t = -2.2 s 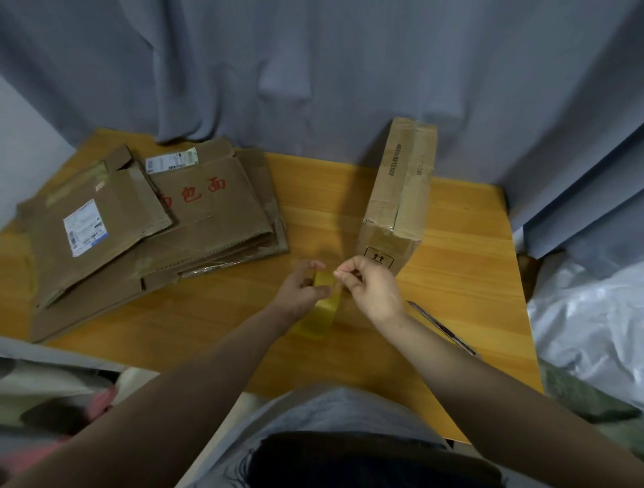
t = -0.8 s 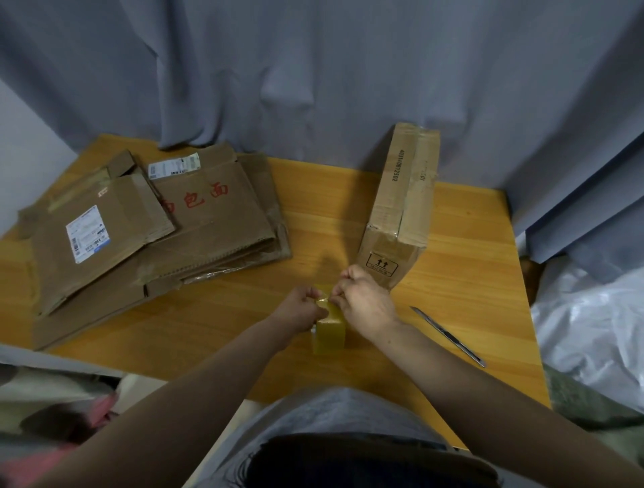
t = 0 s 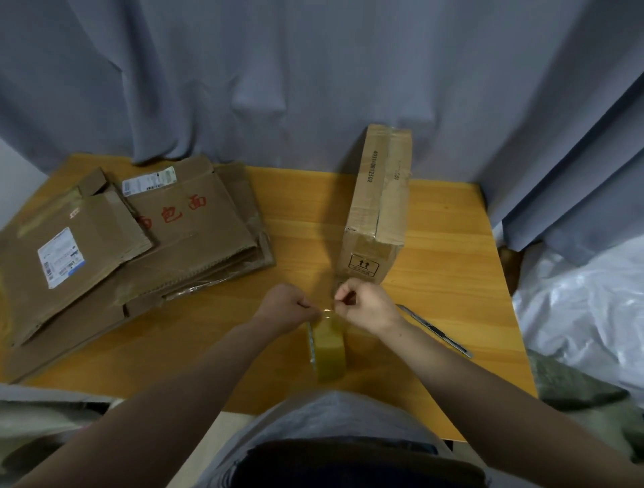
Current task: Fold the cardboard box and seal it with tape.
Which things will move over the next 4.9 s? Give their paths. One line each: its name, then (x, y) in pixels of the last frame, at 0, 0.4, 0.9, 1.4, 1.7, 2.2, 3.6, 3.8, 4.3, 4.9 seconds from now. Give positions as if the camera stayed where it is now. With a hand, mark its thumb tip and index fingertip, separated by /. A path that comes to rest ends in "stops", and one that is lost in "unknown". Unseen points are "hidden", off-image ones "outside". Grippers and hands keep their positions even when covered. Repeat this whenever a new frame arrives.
narrow brown cardboard box: (376, 201) (378, 199) (378, 199) (380, 199) (377, 197) (380, 196) (375, 199) (373, 200) (367, 220) (369, 221)
left hand: (319, 313)/(313, 313) (382, 235)/(390, 200) (375, 241)/(373, 225) (378, 251)/(377, 219) (375, 240)/(376, 216) (380, 244)/(377, 224) (372, 239)/(371, 208) (356, 245)/(367, 191) (348, 266)/(353, 195) (348, 269)/(359, 195)
right hand: (334, 305)/(333, 301) (379, 254)/(391, 203) (377, 252)/(388, 211) (381, 261)/(393, 208) (372, 257)/(388, 208) (382, 242)/(390, 206) (374, 170)/(375, 153) (377, 190)/(376, 171) (381, 199)/(382, 184) (411, 165)/(426, 158)

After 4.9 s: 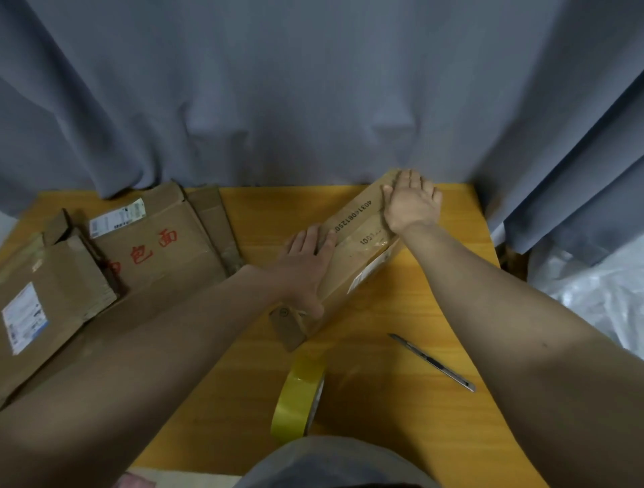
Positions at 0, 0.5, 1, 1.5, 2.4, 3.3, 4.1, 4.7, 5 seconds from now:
narrow brown cardboard box: (347, 252) (349, 238) (344, 238) (359, 222) (320, 255) stops
yellowish packing tape roll: (299, 400) (299, 400) (299, 400) (299, 400) (299, 400) (303, 405) (398, 344) (405, 312) (402, 302)
left hand: (325, 313)/(332, 226) (330, 272)/(323, 198) (323, 271)/(319, 200) (317, 228)/(317, 194) (313, 311)/(282, 260) (311, 371)/(311, 364) (344, 302)/(338, 306) (343, 298)/(347, 287) (340, 283)/(345, 275)
right hand: (390, 183)/(408, 170) (414, 194)/(418, 189) (397, 192)/(411, 212) (404, 226)/(435, 241) (368, 298)/(359, 292) (303, 413)/(307, 396) (388, 284)/(395, 311) (417, 255)/(408, 272) (413, 250)/(402, 258)

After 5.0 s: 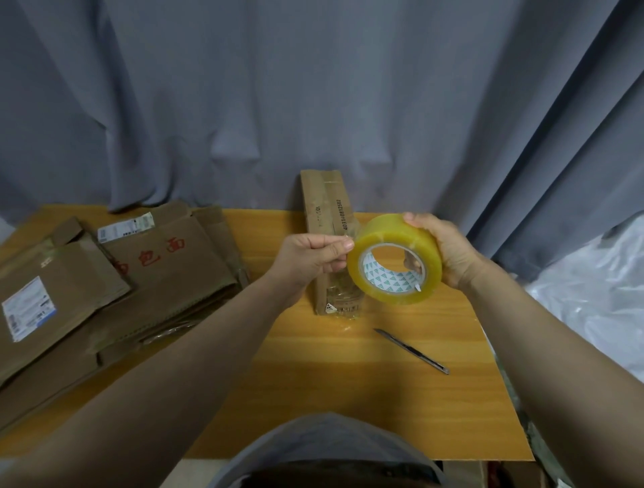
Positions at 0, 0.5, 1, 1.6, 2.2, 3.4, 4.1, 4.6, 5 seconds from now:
yellowish packing tape roll: (394, 259) (399, 261) (418, 255) (417, 255) (420, 239) (408, 240) (407, 242) (431, 257) (412, 268)
left hand: (350, 246)/(352, 243) (351, 235)/(356, 238) (342, 225)/(342, 229) (342, 248)/(344, 240) (323, 219)/(349, 247) (331, 221)/(334, 233) (345, 229)/(339, 233) (309, 244)/(302, 252) (294, 262)/(290, 273)
right hand: (402, 218)/(393, 230) (406, 212)/(412, 239) (404, 204)/(415, 229) (395, 216)/(402, 232) (400, 203)/(408, 220) (381, 210)/(397, 227) (380, 210)/(394, 228) (389, 228)/(416, 244) (365, 249)/(391, 243)

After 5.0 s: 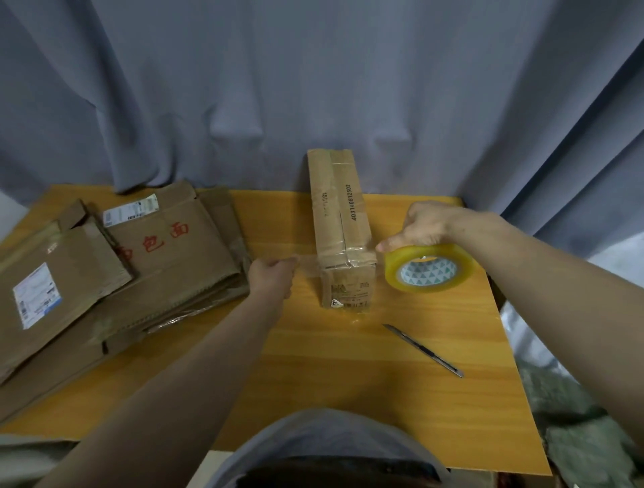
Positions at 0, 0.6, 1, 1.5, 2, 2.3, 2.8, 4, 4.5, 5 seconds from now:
narrow brown cardboard box: (341, 226) (341, 226) (341, 226) (340, 220) (342, 220) (345, 224) (347, 227) (377, 248) stops
yellowish packing tape roll: (428, 267) (418, 278) (418, 279) (394, 290) (386, 311) (340, 306) (327, 318) (327, 318) (327, 322) (322, 319)
slim metal utility knife: (425, 350) (425, 350) (425, 350) (425, 350) (425, 350) (425, 350) hidden (411, 237) (337, 233) (324, 245)
left hand: (295, 257)/(289, 271) (311, 273)/(312, 281) (310, 285)/(307, 289) (363, 259)/(297, 232) (370, 271)/(300, 228) (315, 270)/(285, 212) (310, 273)/(282, 222) (316, 286)/(316, 218) (316, 287)/(275, 275) (335, 288)/(300, 316)
right hand: (373, 247)/(405, 239) (366, 261)/(396, 258) (368, 260)/(398, 260) (373, 241)/(379, 253) (368, 271)/(380, 291) (326, 276)/(329, 275) (388, 310)/(392, 302) (386, 260)/(380, 256) (328, 262)/(319, 239) (308, 276)/(320, 229)

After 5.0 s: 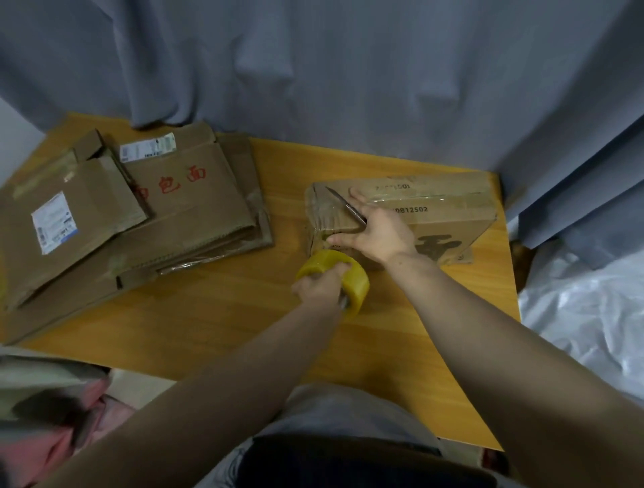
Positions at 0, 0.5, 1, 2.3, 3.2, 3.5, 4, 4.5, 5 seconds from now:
yellowish packing tape roll: (334, 283) (326, 294) (327, 298) (323, 302) (317, 308) (312, 303) (302, 314) (303, 312) (306, 304)
slim metal utility knife: (348, 206) (343, 211) (355, 198) hidden (391, 332) stops
left hand: (354, 253)/(313, 277) (335, 257)/(318, 257) (319, 264)/(322, 266) (317, 261)/(321, 264) (319, 261)/(315, 263) (316, 257)/(310, 258) (303, 267)/(299, 268) (302, 268)/(302, 273) (316, 291)/(310, 276)
right hand: (328, 237)/(346, 189) (323, 234)/(343, 190) (331, 209)/(342, 185) (383, 255)/(375, 260) (328, 263)/(335, 204) (333, 260)/(333, 205) (316, 248)/(333, 204) (323, 256)/(332, 203) (329, 271)/(323, 263)

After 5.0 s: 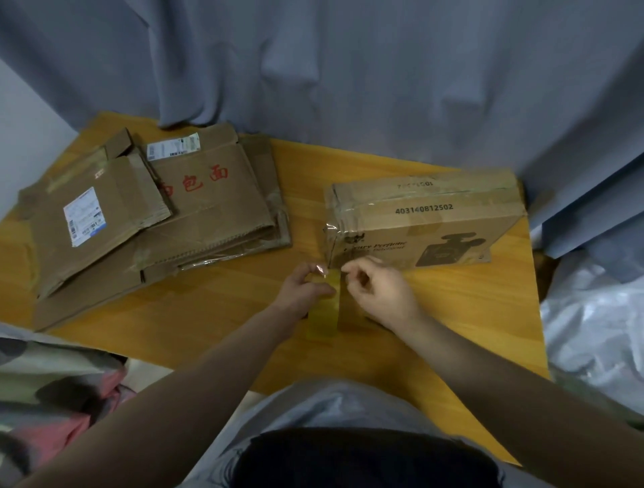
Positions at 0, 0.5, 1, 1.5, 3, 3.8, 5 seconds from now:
narrow brown cardboard box: (423, 218) (423, 218) (423, 218) (423, 218) (421, 221) (369, 186) (367, 185)
yellowish packing tape roll: (323, 305) (314, 312) (314, 312) (317, 313) (426, 291) stops
left hand: (334, 292)/(329, 276) (327, 298)/(321, 281) (306, 275)/(309, 288) (311, 282)/(309, 288) (356, 187)/(344, 173) (335, 245)/(338, 197) (342, 240)/(333, 240)
right hand: (348, 272)/(342, 264) (328, 279)/(327, 280) (326, 288)/(335, 242) (323, 287)/(322, 272) (422, 226)/(443, 232) (411, 250)/(388, 211) (378, 244)/(395, 235)

